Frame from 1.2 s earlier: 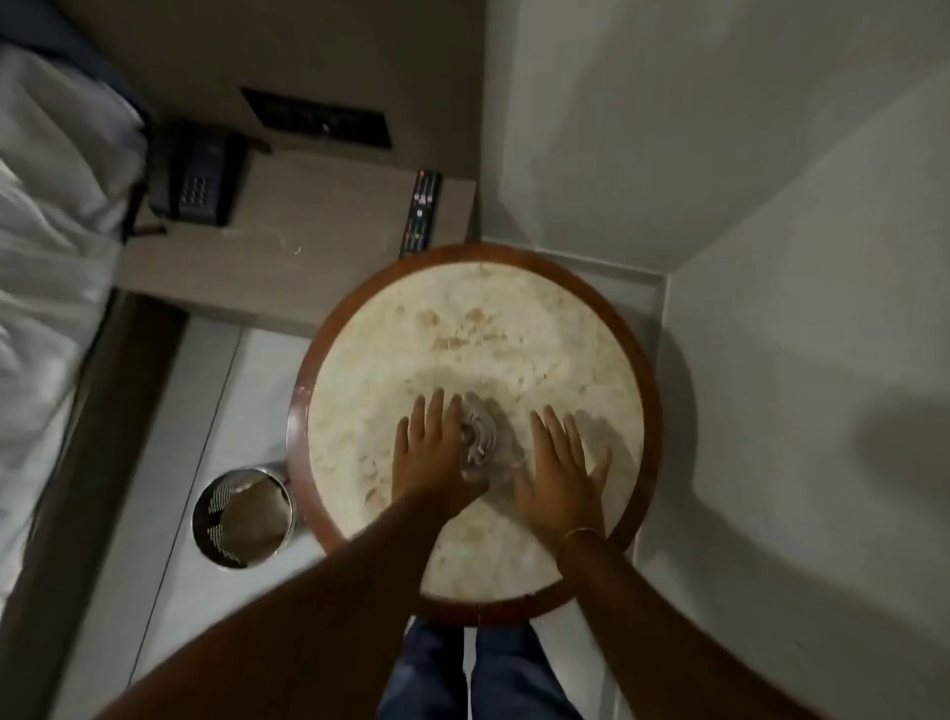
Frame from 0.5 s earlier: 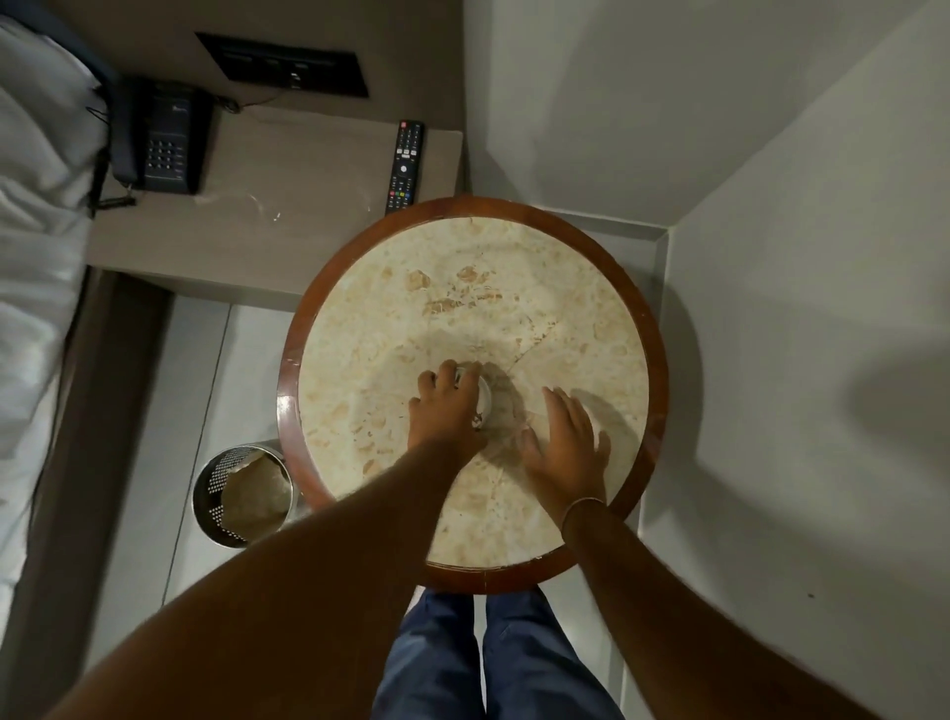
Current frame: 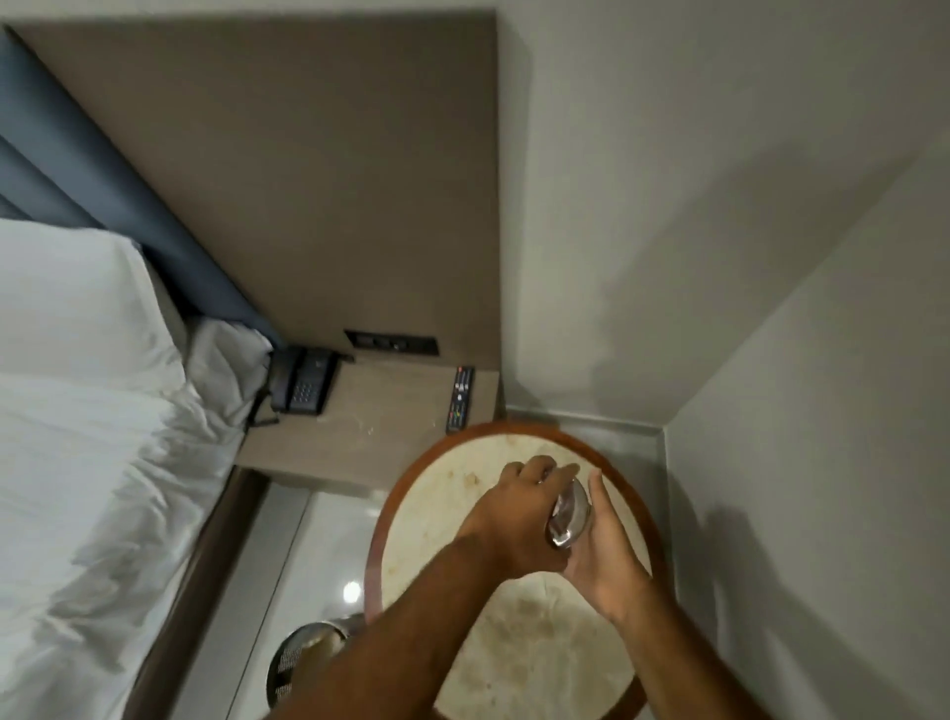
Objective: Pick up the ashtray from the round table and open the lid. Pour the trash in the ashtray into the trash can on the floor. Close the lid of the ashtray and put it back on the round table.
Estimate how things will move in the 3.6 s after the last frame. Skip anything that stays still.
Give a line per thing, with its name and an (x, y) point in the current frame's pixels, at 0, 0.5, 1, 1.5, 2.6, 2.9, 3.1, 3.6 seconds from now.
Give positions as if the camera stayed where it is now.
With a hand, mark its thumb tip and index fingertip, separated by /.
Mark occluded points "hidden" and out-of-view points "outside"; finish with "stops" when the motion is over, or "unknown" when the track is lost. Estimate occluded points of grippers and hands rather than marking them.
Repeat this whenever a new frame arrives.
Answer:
steel ashtray lid: (566, 512) (511, 480) outside outside outside outside outside (322, 671)
steel ashtray bowl: (574, 515) (546, 495) (351, 595) (284, 684) (279, 702) (290, 698) (286, 692) (365, 632)
left hand: (563, 554)/(572, 460) (546, 524)/(514, 411) outside/(186, 719) outside outside outside outside (353, 669)/(304, 637)
right hand: (595, 471)/(542, 482) (539, 444)/(494, 445) (345, 555)/(329, 581) (260, 672)/(273, 679) outside/(264, 686) outside/(279, 683) (265, 681)/(280, 668) (360, 602)/(347, 631)

